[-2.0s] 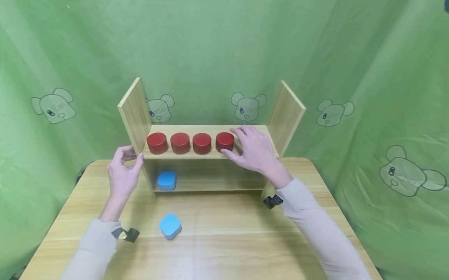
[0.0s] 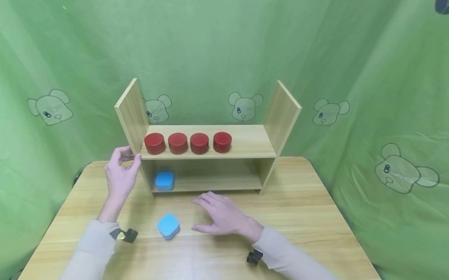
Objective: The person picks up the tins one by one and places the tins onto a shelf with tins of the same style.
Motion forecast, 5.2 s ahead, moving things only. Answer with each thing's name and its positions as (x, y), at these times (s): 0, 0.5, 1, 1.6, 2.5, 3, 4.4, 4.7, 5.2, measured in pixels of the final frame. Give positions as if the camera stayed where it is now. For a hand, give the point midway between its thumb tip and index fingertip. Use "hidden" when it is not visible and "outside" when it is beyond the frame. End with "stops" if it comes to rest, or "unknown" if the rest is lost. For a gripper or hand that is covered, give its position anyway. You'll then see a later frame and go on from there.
blue rounded square tin: (168, 226) (168, 226) (168, 226) (169, 226) (171, 228) (175, 227) (183, 209) (185, 202) (188, 192)
right hand: (203, 213) (193, 219) (185, 223) (181, 223) (184, 226) (188, 226) (195, 208) (198, 201) (200, 192)

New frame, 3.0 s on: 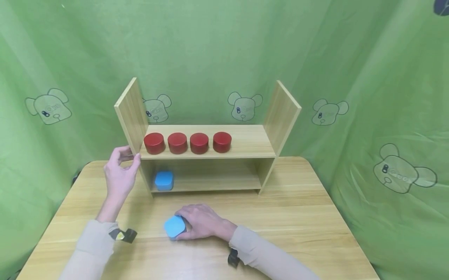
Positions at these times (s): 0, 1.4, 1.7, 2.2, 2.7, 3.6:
blue rounded square tin: (175, 227) (182, 209) (185, 202) (188, 192) (187, 185) (186, 182)
right hand: (188, 226) (194, 208) (197, 201) (200, 192) (199, 186) (198, 182)

